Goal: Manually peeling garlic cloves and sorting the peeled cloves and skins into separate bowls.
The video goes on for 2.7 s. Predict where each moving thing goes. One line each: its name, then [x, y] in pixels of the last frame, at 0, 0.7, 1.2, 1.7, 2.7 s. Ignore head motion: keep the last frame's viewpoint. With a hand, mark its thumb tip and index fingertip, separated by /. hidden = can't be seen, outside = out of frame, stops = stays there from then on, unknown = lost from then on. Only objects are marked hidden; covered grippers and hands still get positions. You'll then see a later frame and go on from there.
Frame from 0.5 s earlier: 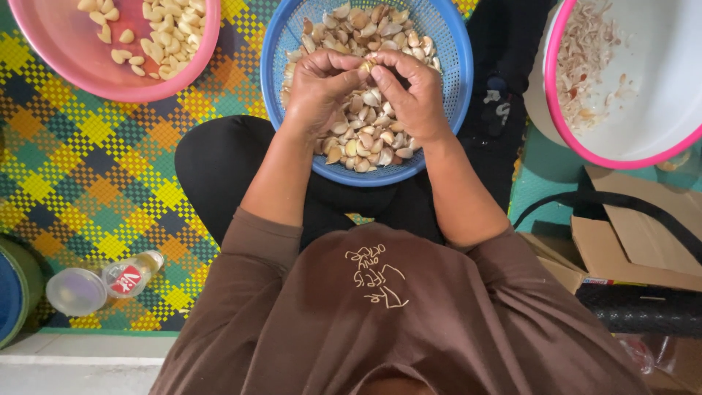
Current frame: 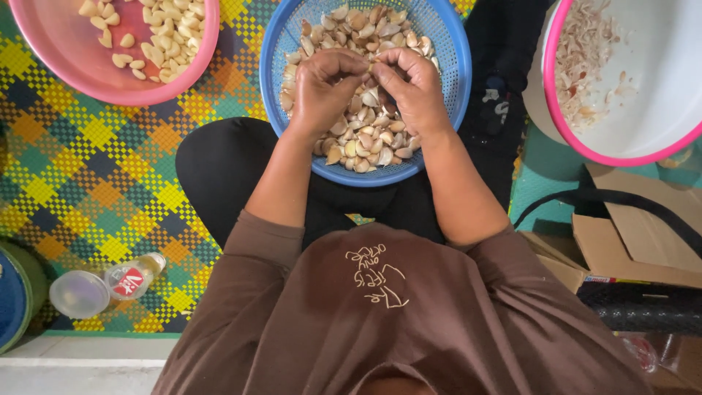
left hand: [361, 78]/[361, 75] [366, 78]/[366, 56] [362, 71]/[355, 55] [363, 72]/[356, 59] [361, 77]/[356, 64]
right hand: [376, 69]/[376, 67] [381, 67]/[379, 66] [372, 77]/[364, 59] [372, 76]/[365, 61] [374, 80]/[367, 68]

